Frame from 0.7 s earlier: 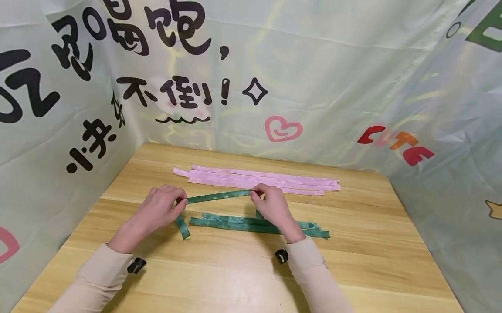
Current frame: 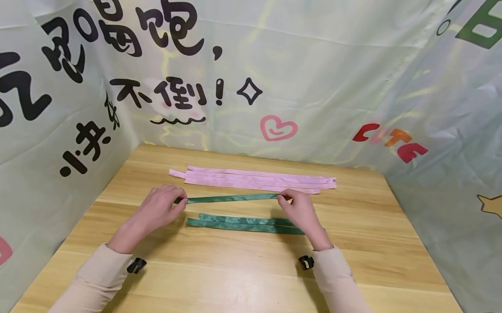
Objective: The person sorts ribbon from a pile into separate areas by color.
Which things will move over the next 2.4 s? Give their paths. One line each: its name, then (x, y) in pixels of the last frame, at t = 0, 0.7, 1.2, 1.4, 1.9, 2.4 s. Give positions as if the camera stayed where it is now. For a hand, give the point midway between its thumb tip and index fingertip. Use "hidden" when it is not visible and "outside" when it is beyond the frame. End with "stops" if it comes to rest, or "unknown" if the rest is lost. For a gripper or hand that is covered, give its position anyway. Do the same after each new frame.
green satin ribbon: (234, 197) (244, 206) (249, 218) (250, 222) (250, 230) (252, 232)
left hand: (188, 204) (189, 211) (194, 219) (195, 223) (195, 227) (196, 230)
right hand: (281, 198) (303, 206) (310, 219) (311, 226) (313, 238) (315, 240)

